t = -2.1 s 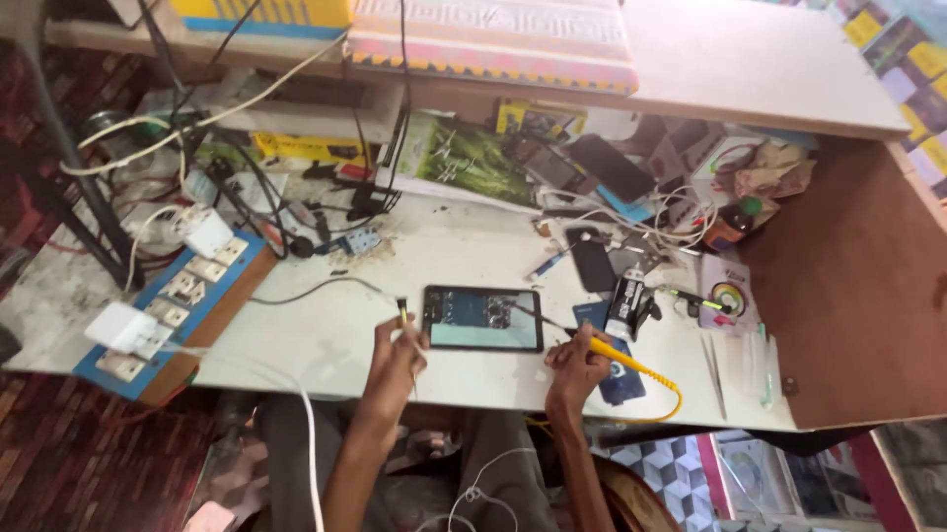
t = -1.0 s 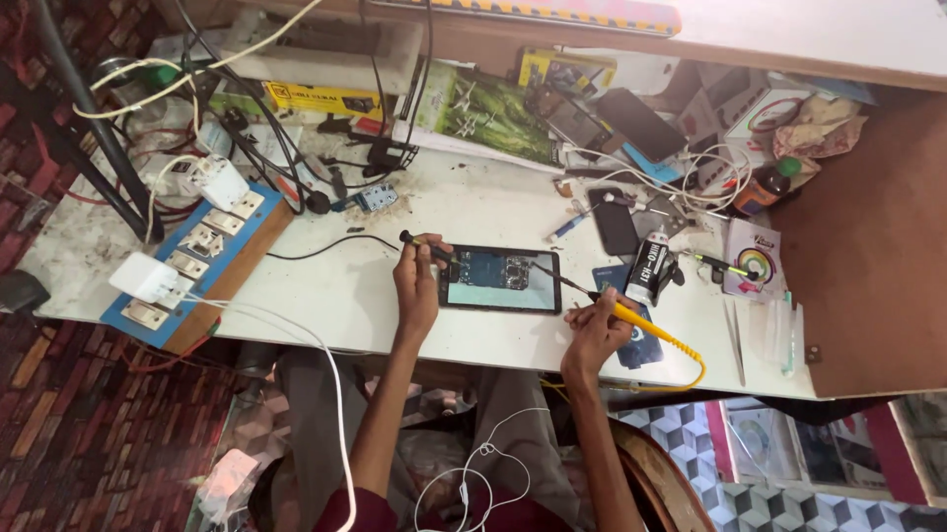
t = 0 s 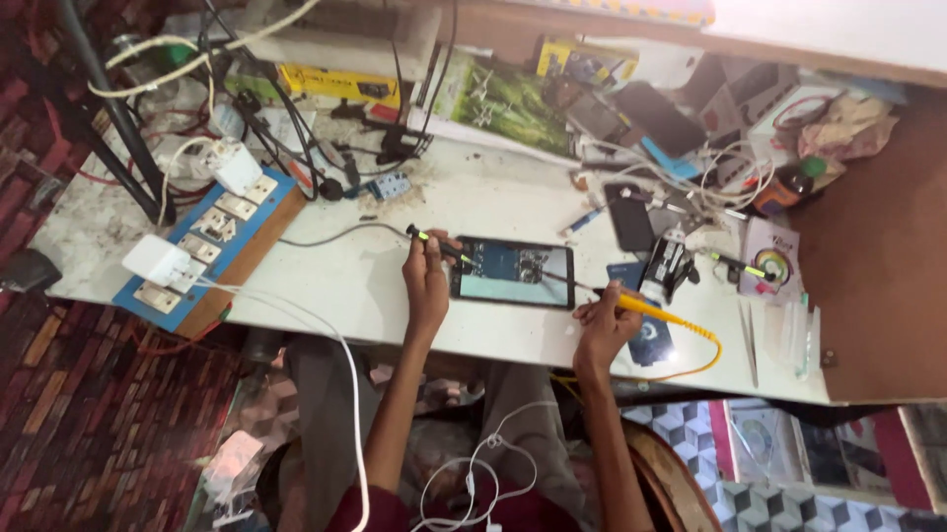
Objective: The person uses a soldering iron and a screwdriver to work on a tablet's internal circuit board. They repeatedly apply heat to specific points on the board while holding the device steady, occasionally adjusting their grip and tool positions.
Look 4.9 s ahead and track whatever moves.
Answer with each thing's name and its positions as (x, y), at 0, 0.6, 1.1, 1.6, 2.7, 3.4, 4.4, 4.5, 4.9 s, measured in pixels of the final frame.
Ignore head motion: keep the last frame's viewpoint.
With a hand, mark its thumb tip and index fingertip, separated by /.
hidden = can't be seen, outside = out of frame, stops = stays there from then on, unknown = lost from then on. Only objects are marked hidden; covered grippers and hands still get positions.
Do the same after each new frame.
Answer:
black and green screwdriver: (440, 245) (438, 245) (437, 247) (462, 253) hidden hidden hidden hidden (444, 225)
left hand: (431, 236)/(448, 236) (429, 236)/(446, 234) (428, 235)/(445, 234) (462, 248)/(477, 253) outside outside (519, 348)/(529, 372) (499, 298)/(512, 322) (445, 224)/(460, 222)

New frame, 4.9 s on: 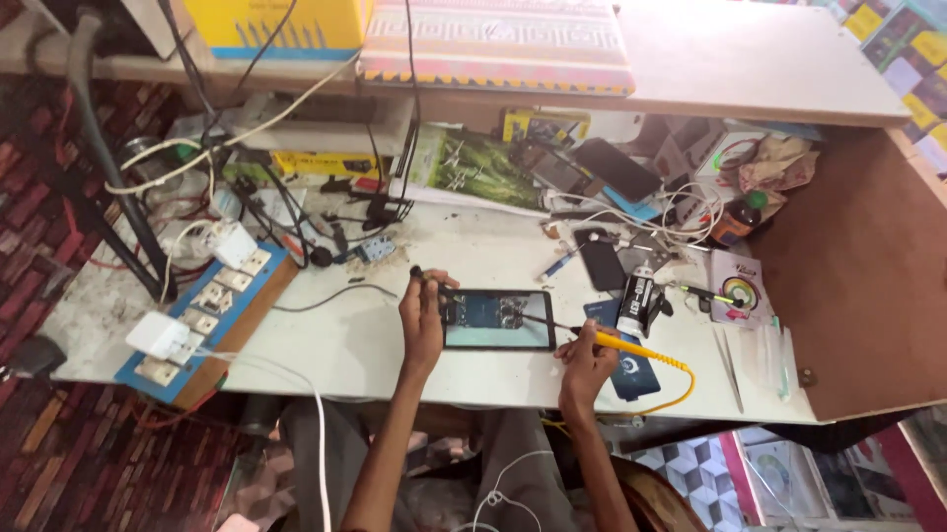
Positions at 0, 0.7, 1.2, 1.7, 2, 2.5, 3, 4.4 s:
black and green screwdriver: (431, 281) (421, 302) (413, 306) (422, 295) (425, 296) (416, 298) (417, 296) (428, 292)
left hand: (432, 280)/(446, 277) (419, 298)/(435, 299) (407, 301)/(424, 303) (418, 288)/(435, 287) (423, 291)/(439, 294) (412, 294)/(428, 293) (411, 287)/(425, 289) (435, 286)/(441, 285)

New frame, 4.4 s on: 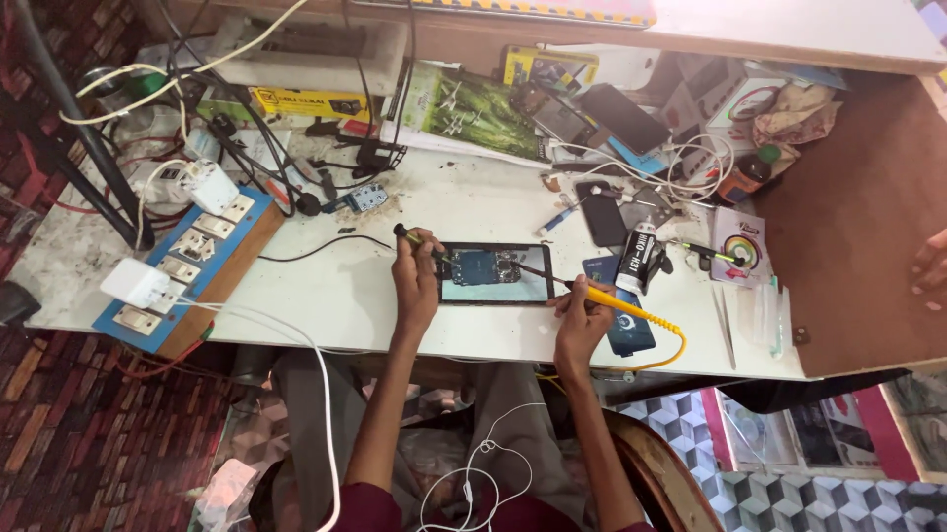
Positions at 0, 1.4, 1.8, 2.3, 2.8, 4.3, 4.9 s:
yellow soldering iron: (596, 294) (593, 295) (592, 297) (604, 277) (597, 280) (594, 274) (583, 275)
left hand: (428, 240)/(435, 238) (430, 242)/(403, 206) (433, 244)/(401, 210) (433, 251)/(397, 216) (431, 252)/(391, 220) (425, 247)/(384, 222) (420, 250)/(379, 224)
right hand: (583, 279)/(579, 286) (580, 278)/(575, 288) (578, 281)/(576, 289) (595, 261)/(583, 273) (586, 263)/(576, 274) (580, 259)/(566, 268) (570, 260)/(558, 269)

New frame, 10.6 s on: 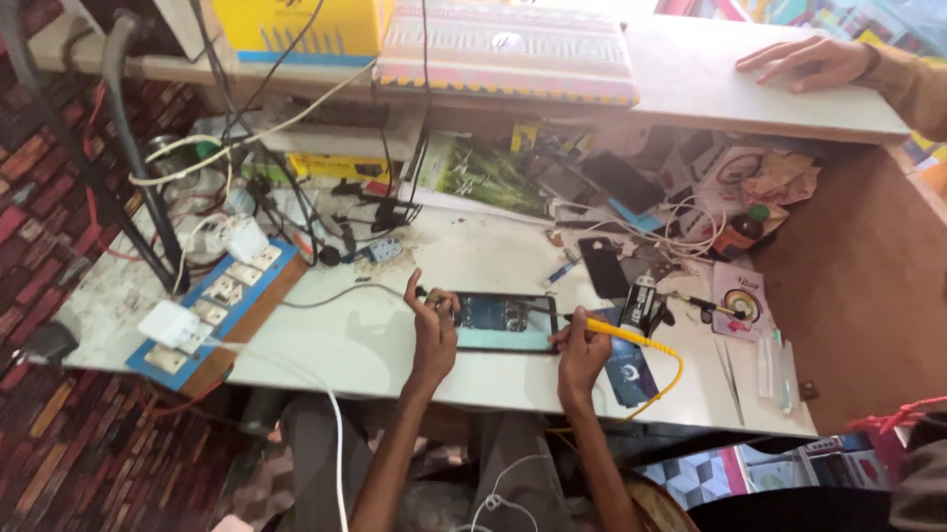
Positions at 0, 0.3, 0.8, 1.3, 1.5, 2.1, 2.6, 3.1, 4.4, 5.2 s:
left hand: (445, 297)/(421, 268) (442, 298)/(416, 271) (438, 299)/(412, 274) (439, 297)/(411, 269) (440, 296)/(412, 266) (438, 295)/(404, 265) stops

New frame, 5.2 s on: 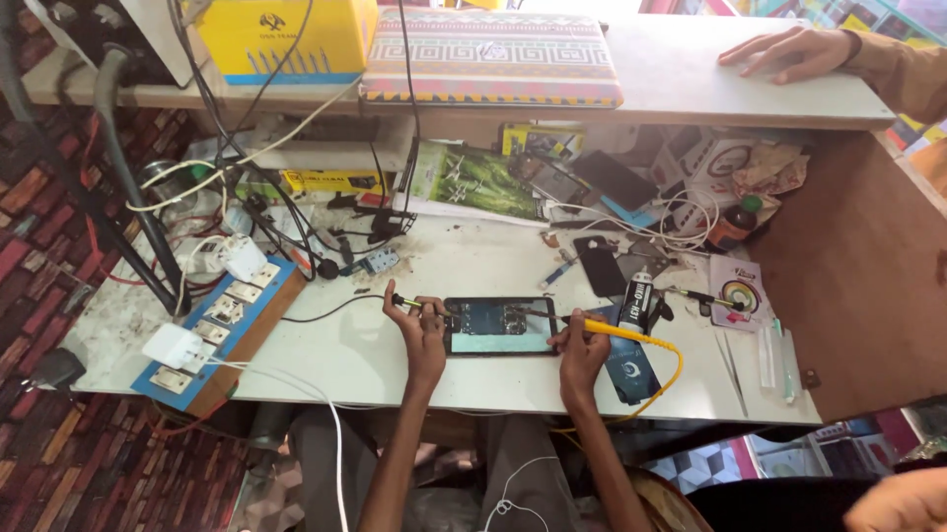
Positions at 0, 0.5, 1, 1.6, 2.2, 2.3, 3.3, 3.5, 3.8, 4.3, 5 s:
yellow soldering iron: (593, 325) (596, 329) (606, 336) (583, 331) (611, 339) (613, 342) (611, 339) (606, 339) (595, 346) (579, 344) (580, 299)
black and green screwdriver: (417, 306) (422, 310) (410, 309) (416, 304) (423, 289) (427, 289) (441, 302) (442, 305) (452, 301) (428, 306) (418, 308)
left hand: (429, 297)/(397, 274) (433, 300)/(403, 278) (420, 305)/(392, 285) (426, 297)/(400, 276) (429, 285)/(404, 257) (433, 285)/(409, 257) (448, 300)/(421, 273) (451, 303)/(427, 275) (455, 301)/(438, 269) (435, 305)/(413, 279) (425, 305)/(402, 282)
right hand: (578, 307)/(567, 316) (581, 313)/(575, 320) (587, 317)/(583, 327) (565, 316)/(563, 330) (596, 322)/(590, 333) (598, 324)/(593, 336) (596, 320)/(590, 330) (591, 321)/(588, 332) (582, 327)/(580, 340) (564, 329)/(569, 344) (568, 289)/(563, 288)

